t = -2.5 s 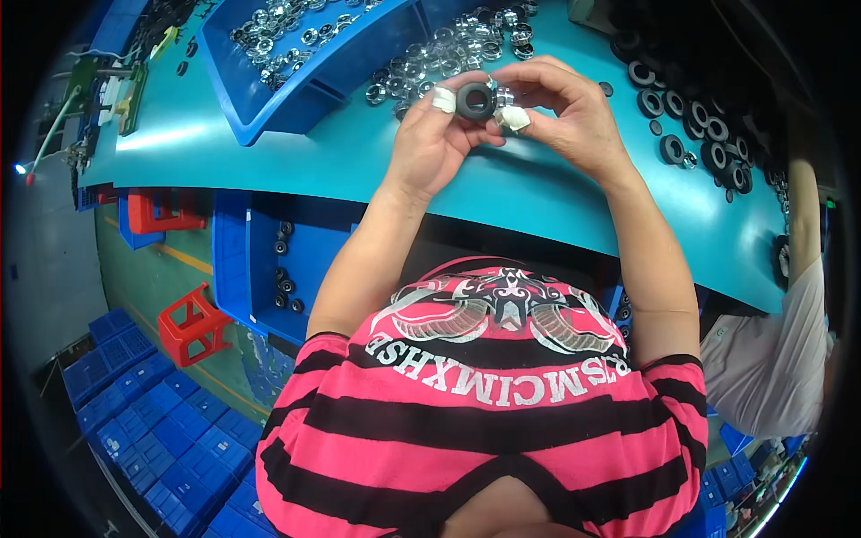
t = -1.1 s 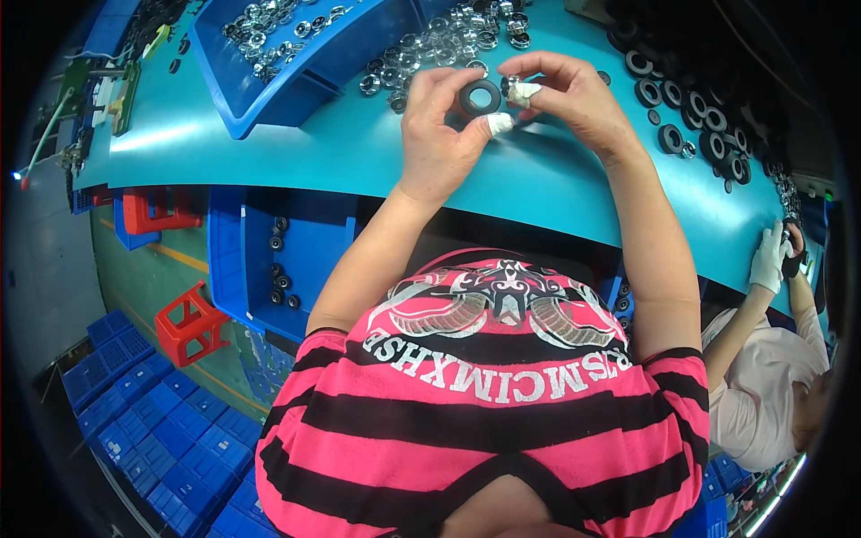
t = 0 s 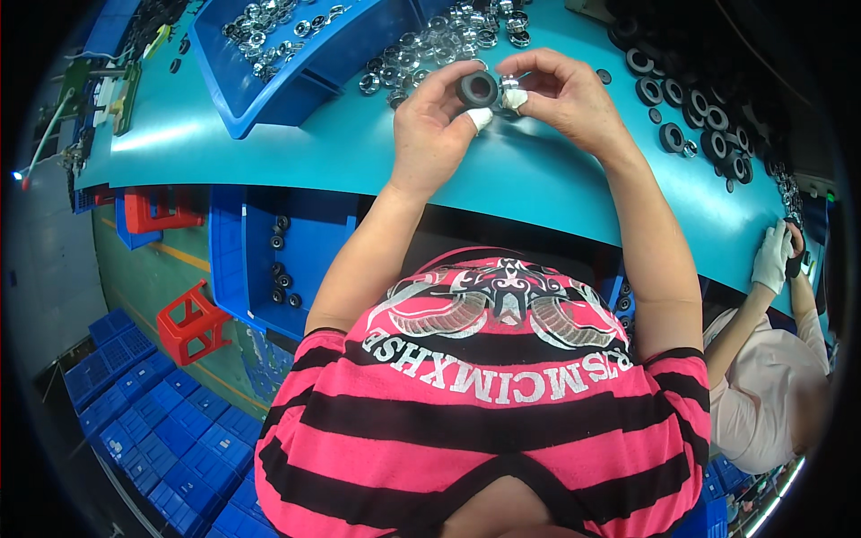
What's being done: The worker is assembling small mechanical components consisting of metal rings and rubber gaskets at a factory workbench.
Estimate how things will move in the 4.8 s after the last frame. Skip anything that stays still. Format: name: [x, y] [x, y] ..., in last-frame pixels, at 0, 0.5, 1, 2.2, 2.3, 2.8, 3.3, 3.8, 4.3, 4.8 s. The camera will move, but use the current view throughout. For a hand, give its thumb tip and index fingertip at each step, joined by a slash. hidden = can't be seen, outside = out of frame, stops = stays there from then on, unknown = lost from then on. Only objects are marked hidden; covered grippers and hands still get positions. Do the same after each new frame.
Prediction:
black rubber ring: [478, 90] [476, 92] [479, 81] [473, 86] [473, 87] [475, 83] [481, 78] [495, 84] [484, 74] [482, 82]
chrome metal hub: [509, 87] [494, 92] [493, 87] [483, 102] [481, 103] [484, 92] [484, 86] [484, 80] stops
left hand: [488, 115]/[475, 66] [491, 115]/[480, 67] [482, 109]/[482, 60] [469, 96]/[482, 71] [474, 89]/[479, 69] [480, 84]/[487, 66] [490, 85]/[492, 55] [499, 107]/[502, 59] [499, 95]/[493, 51] [481, 88]/[485, 67]
right hand: [509, 101]/[500, 72] [500, 107]/[494, 80] [499, 99]/[495, 80] [492, 110]/[480, 80] [494, 112]/[480, 82] [493, 99]/[487, 76] [501, 86]/[490, 68] [501, 84]/[497, 79] [511, 79]/[495, 62] [506, 84]/[495, 69]

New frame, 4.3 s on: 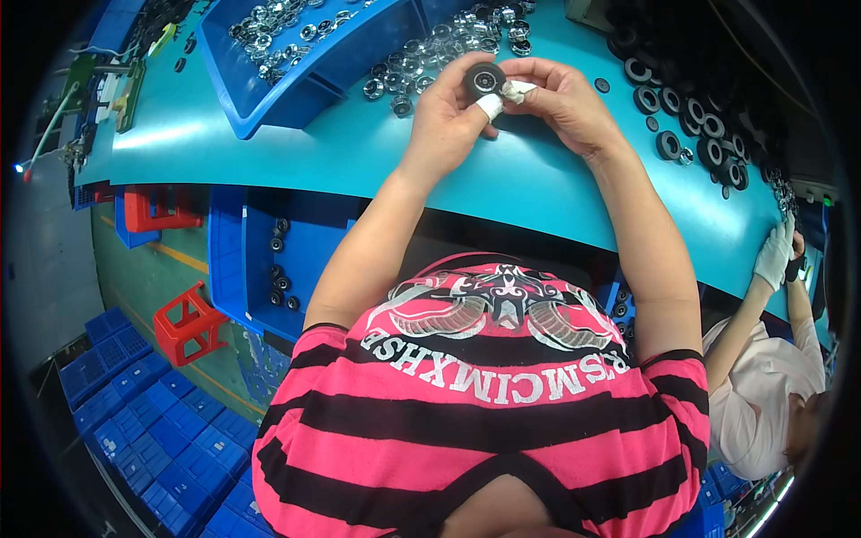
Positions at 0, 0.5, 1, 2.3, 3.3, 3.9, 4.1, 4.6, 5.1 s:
black rubber ring: hidden hidden hidden [515, 77] [455, 96] [456, 98] [456, 89] stops
left hand: [499, 102]/[494, 60] [482, 96]/[486, 75] [502, 112]/[495, 65] [518, 120]/[504, 66] [415, 86]/[479, 82] [413, 88]/[462, 80] [417, 81]/[464, 90] [417, 79]/[478, 73] [422, 78]/[484, 75]
right hand: [511, 87]/[495, 71] [506, 92]/[495, 77] [514, 84]/[497, 73] [528, 101]/[521, 58] [496, 105]/[481, 81] [507, 100]/[497, 72] [505, 96]/[498, 73] [511, 96]/[498, 71] [512, 105]/[502, 75]

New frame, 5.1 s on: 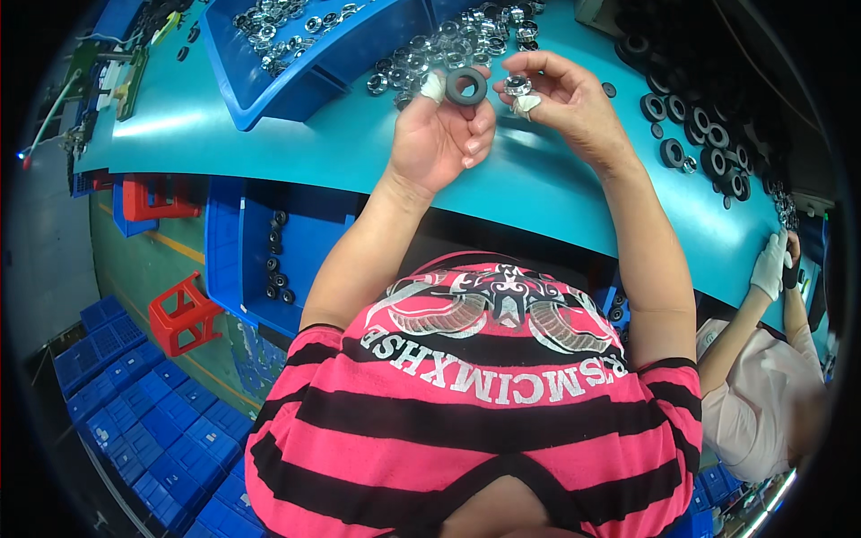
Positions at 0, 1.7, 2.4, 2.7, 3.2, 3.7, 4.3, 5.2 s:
black rubber ring: [465, 87] [479, 87] [479, 87] [477, 89] [488, 83] [497, 91] [495, 95] [485, 102]
chrome metal hub: [518, 85] [484, 93] [487, 88] [488, 86] [489, 83] [502, 91] [502, 95] [486, 101]
left hand: [429, 74]/[493, 74] [485, 94]/[491, 70] [488, 92]/[492, 75] [491, 89]/[495, 75] [492, 95]/[495, 63] [496, 92]/[502, 71] [498, 99]/[505, 73] [491, 123]/[480, 83]
right hand: [519, 106]/[510, 75] [508, 112]/[493, 81] [495, 111]/[493, 93] [494, 115]/[494, 102] [510, 99]/[500, 79] [513, 95]/[502, 80] [516, 95]/[497, 82] [529, 85]/[520, 72]

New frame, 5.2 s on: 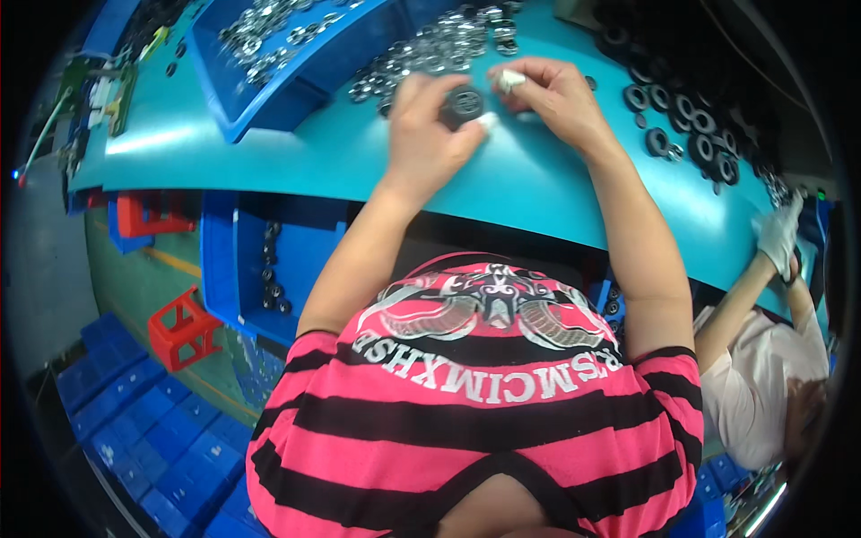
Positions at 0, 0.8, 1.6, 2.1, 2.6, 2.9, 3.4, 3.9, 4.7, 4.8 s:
black rubber ring: hidden [523, 49] [464, 83] [458, 92] stops
chrome metal hub: hidden hidden hidden hidden [512, 64] [507, 59] [514, 65] [506, 60] [504, 78] [496, 83]
left hand: [471, 124]/[458, 85] [438, 148]/[441, 115] [467, 96]/[470, 67] [416, 80]/[474, 75] [417, 81]/[469, 64] [419, 82]/[469, 67] [414, 76]/[463, 80] [410, 74]/[460, 67] stops
right hand: [507, 84]/[499, 72] [520, 75]/[535, 15] [502, 86]/[485, 34] [507, 76]/[489, 54] [514, 77]/[493, 49] [511, 70]/[501, 51] [516, 64]/[514, 49] [516, 75]/[503, 47] [503, 101]/[492, 66] [495, 103]/[490, 69]

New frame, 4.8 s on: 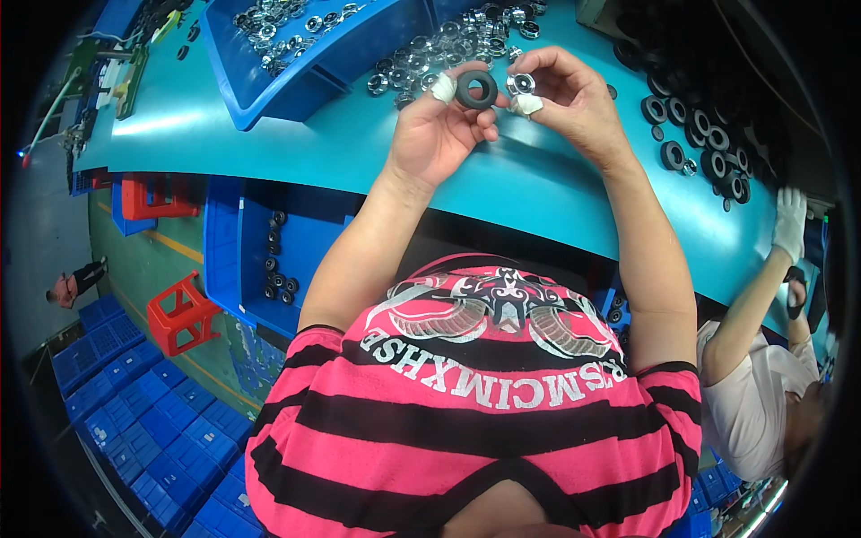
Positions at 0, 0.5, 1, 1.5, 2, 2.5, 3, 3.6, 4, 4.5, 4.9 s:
black rubber ring: [476, 90] [485, 94] [486, 92] [473, 98] [470, 94] [481, 91] [494, 98] [485, 93] [496, 103] stops
chrome metal hub: [521, 85] [497, 98] [497, 99] [478, 102] [485, 100] [491, 99] [497, 98] [487, 94] [497, 103] stops
left hand: [436, 74]/[482, 68] [451, 83]/[491, 72] [473, 90]/[488, 76] [482, 100]/[487, 83] [479, 95]/[482, 78] [485, 100]/[490, 68] [499, 118]/[502, 69] [500, 119]/[494, 69] [506, 127]/[506, 80] [506, 128]/[502, 75] [504, 127]/[501, 73]
right hand: [519, 105]/[515, 70] [498, 118]/[501, 90] [507, 111]/[506, 87] [501, 120]/[484, 89] [494, 123]/[476, 96] [500, 105]/[487, 89] [509, 102]/[495, 92] [513, 96]/[494, 84] [507, 103]/[495, 93] [504, 103]/[496, 96] [512, 100]/[498, 93]

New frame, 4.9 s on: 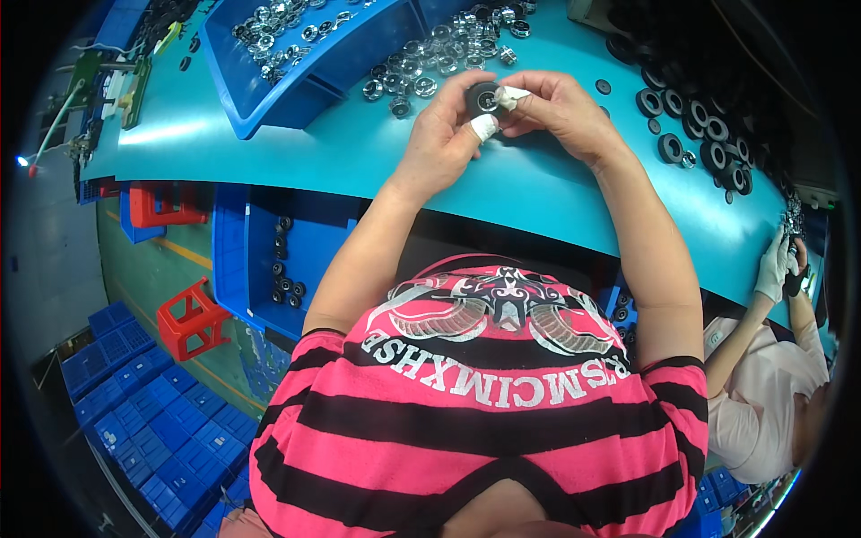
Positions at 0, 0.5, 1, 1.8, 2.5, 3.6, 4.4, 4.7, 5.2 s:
black rubber ring: hidden hidden hidden hidden [623, 50] [483, 97] [474, 98] [480, 104] [482, 95]
chrome metal hub: [506, 56] [506, 56] [506, 56] [506, 56] [506, 56] [519, 72] [521, 64] [519, 69] [503, 87]
left hand: [498, 126]/[493, 74] [498, 125]/[489, 78] [494, 128]/[483, 91] [494, 128]/[485, 86] [287, 229]/[272, 203] [457, 96]/[488, 70] [488, 116]/[472, 74] [503, 126]/[475, 86] [482, 107]/[486, 72]
right hand: [504, 100]/[491, 94] [507, 97]/[490, 91] [505, 93]/[486, 95] [508, 108]/[485, 97] [617, 59]/[635, 43] [522, 79]/[505, 60] [534, 77]/[514, 46] [529, 83]/[511, 53] [510, 104]/[499, 70]

